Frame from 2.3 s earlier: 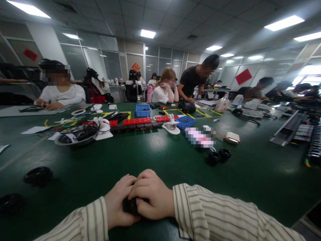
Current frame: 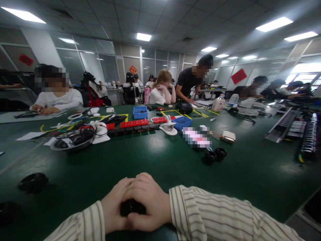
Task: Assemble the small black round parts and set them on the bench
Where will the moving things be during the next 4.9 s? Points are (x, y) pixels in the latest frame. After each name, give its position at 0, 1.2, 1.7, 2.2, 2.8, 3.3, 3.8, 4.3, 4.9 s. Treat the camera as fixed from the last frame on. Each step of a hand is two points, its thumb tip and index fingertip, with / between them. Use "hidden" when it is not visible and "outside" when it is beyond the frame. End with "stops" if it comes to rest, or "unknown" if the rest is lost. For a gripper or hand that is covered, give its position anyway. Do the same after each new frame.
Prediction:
black round threaded ring: (134, 206) (133, 203) (133, 203) (133, 203) (133, 203) (132, 203) (133, 204) (134, 204) (133, 215)
left hand: (135, 224)/(141, 186) (137, 227)/(139, 187) (129, 218)/(143, 191) (135, 235)/(139, 185) (132, 220)/(142, 190) (135, 232)/(139, 187) (133, 222)/(142, 194) (137, 228)/(138, 193) (130, 220)/(141, 191)
right hand: (127, 221)/(123, 204) (120, 225)/(129, 196) (131, 227)/(127, 223) (119, 229)/(129, 194) (130, 230)/(124, 226) (119, 229)/(130, 195) (130, 229)/(124, 224) (118, 232)/(132, 197) (129, 225)/(124, 214)

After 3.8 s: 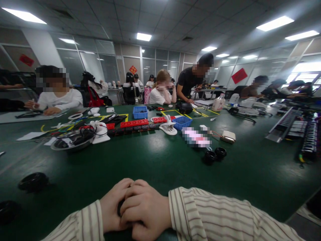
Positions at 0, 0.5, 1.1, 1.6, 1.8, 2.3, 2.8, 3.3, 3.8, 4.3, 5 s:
black round threaded ring: (133, 204) (133, 204) (133, 215) (133, 201) (133, 206) (133, 201) (134, 211) (133, 204) (133, 206) (133, 202) (133, 208)
left hand: (133, 222)/(142, 194) (137, 228)/(138, 193) (130, 219)/(141, 191) (135, 216)/(139, 191) (131, 214)/(137, 197) (137, 233)/(139, 185) (132, 215)/(141, 191) (137, 225)/(140, 186) (131, 216)/(140, 191) (137, 230)/(139, 185) (134, 223)/(141, 188)
right hand: (129, 229)/(123, 224) (118, 232)/(131, 197) (128, 225)/(123, 214) (120, 222)/(128, 198) (126, 217)/(126, 207) (121, 223)/(129, 196) (128, 218)/(125, 210) (120, 225)/(126, 198) (124, 219)/(127, 204) (117, 227)/(130, 194) (123, 228)/(122, 205)

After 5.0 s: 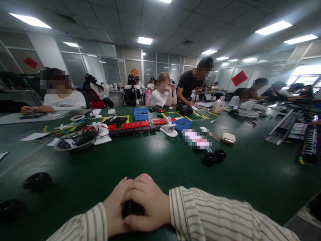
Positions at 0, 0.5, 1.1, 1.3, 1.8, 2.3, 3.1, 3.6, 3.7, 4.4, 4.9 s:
black round threaded ring: (134, 208) (135, 202) (135, 205) (135, 201) (136, 208) (135, 200) (136, 210) (134, 199) (134, 201) (134, 201) (135, 208)
black round housing: (126, 212) (126, 208) (127, 210) (127, 208) (126, 211) (127, 210) (126, 211) (126, 205) (126, 205) (127, 207) (126, 209)
left hand: (135, 222)/(142, 188) (138, 221)/(141, 188) (135, 219)/(142, 187) (138, 224)/(142, 185) (130, 214)/(144, 189) (136, 219)/(142, 184) (132, 213)/(144, 191) (138, 218)/(139, 190) (136, 215)/(138, 194) (137, 221)/(140, 186) (132, 213)/(142, 193)
right hand: (124, 227)/(123, 204) (121, 223)/(130, 199) (126, 220)/(125, 203) (124, 217)/(128, 196) (131, 214)/(127, 209) (129, 211)/(127, 194) (131, 215)/(127, 210) (122, 217)/(131, 194) (123, 218)/(131, 198) (123, 220)/(128, 194) (130, 214)/(127, 207)

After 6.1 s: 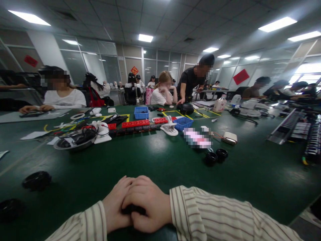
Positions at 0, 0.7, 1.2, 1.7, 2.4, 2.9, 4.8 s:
black round threaded ring: (135, 209) (136, 210) (135, 201) (135, 202) (134, 204) (133, 208) (137, 163)
left hand: (132, 213)/(143, 188) (133, 213)/(142, 194) (139, 218)/(142, 187) (132, 214)/(141, 194) (132, 214)/(140, 196) (134, 217)/(141, 184) unknown
right hand: (132, 218)/(126, 212) (131, 216)/(129, 212) (122, 220)/(130, 194) (132, 220)/(129, 218) (128, 214)/(128, 203) (128, 222)/(123, 206) (134, 165)/(132, 162)

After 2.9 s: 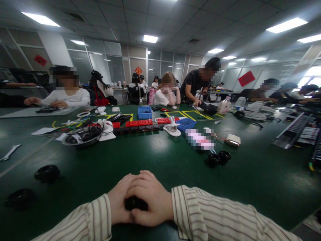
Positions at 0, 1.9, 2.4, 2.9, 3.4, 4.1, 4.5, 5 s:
black round threaded ring: (137, 203) (140, 161) (140, 163) (145, 157) (156, 152) (160, 150) stops
black round housing: (129, 206) hidden (135, 166) (139, 163) (139, 159) (137, 163) (175, 184) (228, 176)
right hand: (132, 216)/(127, 201) (138, 163)/(136, 160) (138, 164)/(137, 163) (140, 157)/(141, 154) (153, 152)/(157, 150) (135, 161)/(134, 153) (173, 186)/(168, 181) (220, 174)/(227, 165)

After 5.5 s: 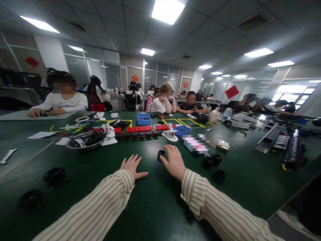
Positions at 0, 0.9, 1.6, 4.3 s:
black round threaded ring: (161, 155) (237, 183) (225, 168) (219, 170)
black round two-piece fitting: (55, 176) (55, 176) (55, 176) (135, 168)
right hand: (163, 156)/(164, 148) (227, 182)/(229, 173) (221, 166)/(226, 163) (123, 148)/(124, 150)

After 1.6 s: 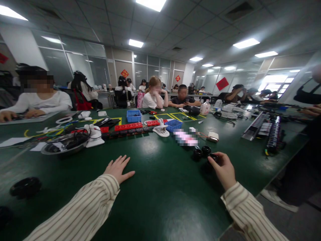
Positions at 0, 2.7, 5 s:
black round two-piece fitting: (26, 187) (124, 168) (126, 153)
right hand: (209, 157)/(213, 154) (108, 148)/(111, 150) (122, 151)/(126, 148)

